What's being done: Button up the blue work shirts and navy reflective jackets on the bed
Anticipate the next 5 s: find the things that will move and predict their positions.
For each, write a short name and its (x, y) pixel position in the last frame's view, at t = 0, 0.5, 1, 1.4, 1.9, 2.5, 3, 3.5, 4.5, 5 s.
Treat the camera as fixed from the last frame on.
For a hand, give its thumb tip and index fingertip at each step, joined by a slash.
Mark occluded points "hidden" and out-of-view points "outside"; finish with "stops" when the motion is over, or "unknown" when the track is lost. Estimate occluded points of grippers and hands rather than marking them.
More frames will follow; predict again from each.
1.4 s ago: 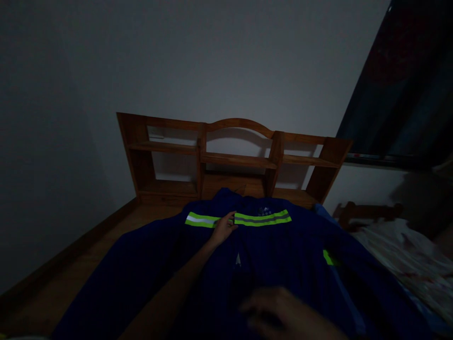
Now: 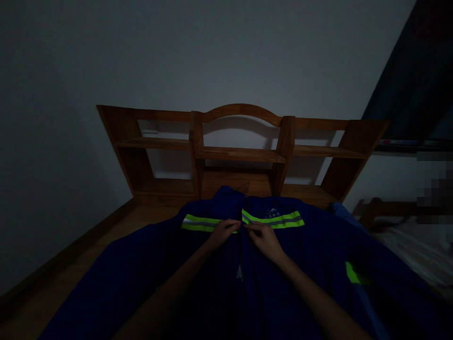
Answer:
blue work jacket with reflective stripes: (244, 269) (245, 277) (244, 277) (242, 272) (242, 277) (243, 278) (243, 273) (241, 276) stops
left hand: (239, 226)/(243, 226) (239, 240)/(241, 238) (236, 225)/(240, 222) (231, 231)/(238, 229) (236, 239)/(239, 239) (235, 230)/(237, 232) (238, 226)/(242, 224) (239, 233)/(244, 229) (242, 228)/(243, 229) (245, 232)/(243, 226)

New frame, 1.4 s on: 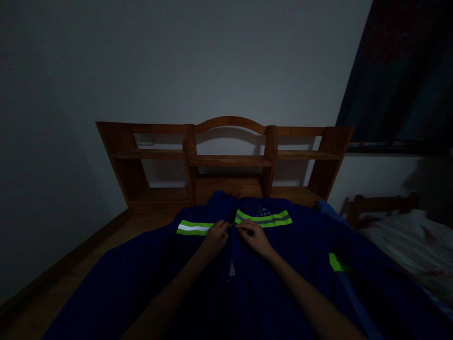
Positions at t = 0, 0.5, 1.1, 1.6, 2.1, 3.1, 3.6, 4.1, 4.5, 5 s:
left hand: (225, 232)/(231, 230) (229, 240)/(232, 239) (228, 230)/(230, 233) (231, 226)/(234, 224) (231, 232)/(236, 228) (234, 227)/(235, 228) (237, 231)/(236, 226) (235, 232)/(235, 229) (235, 232)/(235, 228) (235, 232)/(234, 226)

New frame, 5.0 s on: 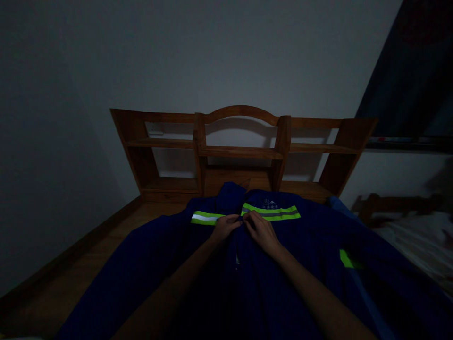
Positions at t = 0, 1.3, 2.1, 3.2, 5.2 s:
blue work jacket with reflective stripes: (242, 263) (242, 263) (242, 263) (241, 264) (252, 323)
right hand: (248, 222)/(245, 221) (248, 222)/(246, 221) (248, 224)/(244, 223) (246, 225)/(243, 220) outside

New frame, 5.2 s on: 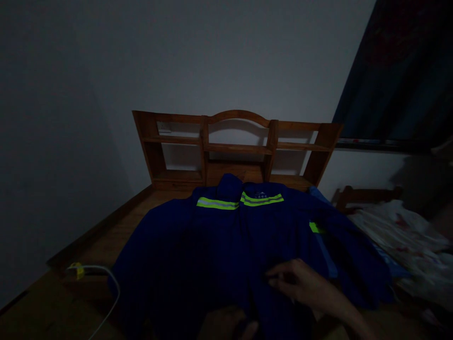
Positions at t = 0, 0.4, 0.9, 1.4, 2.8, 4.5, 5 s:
right hand: (275, 273)/(267, 268) (252, 236)/(246, 235) (249, 232)/(244, 230) (252, 229)/(246, 225) (244, 229)/(245, 228) (255, 230)/(254, 228) (258, 281)/(265, 260)

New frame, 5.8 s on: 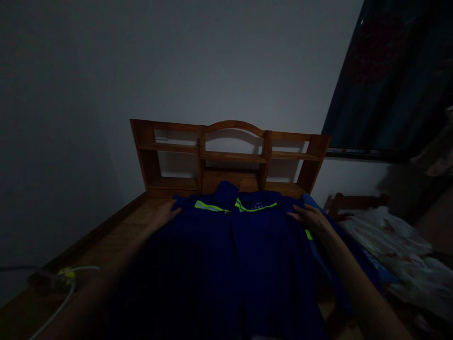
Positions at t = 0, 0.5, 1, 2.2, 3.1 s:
blue work jacket with reflective stripes: (237, 253) (234, 244) (236, 246) stops
left hand: (183, 207)/(179, 204) (206, 217)/(211, 209) (231, 260)/(236, 260) (241, 262)/(245, 261) (242, 261)/(241, 258)
right hand: (292, 207)/(296, 210) (264, 235)/(259, 222) (252, 270)/(244, 267) (251, 263)/(248, 261) (248, 265)/(250, 263)

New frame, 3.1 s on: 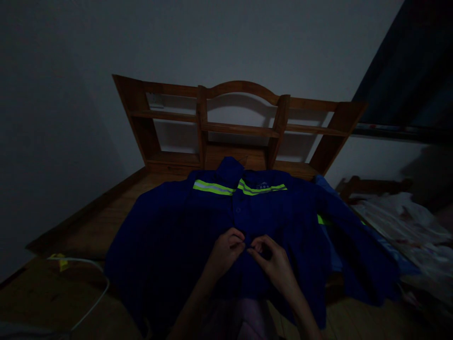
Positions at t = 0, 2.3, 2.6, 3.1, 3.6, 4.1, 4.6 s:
blue work jacket with reflective stripes: (242, 230) (241, 214) (240, 210) (245, 213) (247, 214) (243, 215) (242, 216)
right hand: (252, 249)/(254, 248) (315, 172)/(315, 170) (295, 194)/(304, 182) (323, 214)/(324, 213) (265, 217)/(259, 217) (253, 222)/(248, 221) (254, 220)/(247, 214)

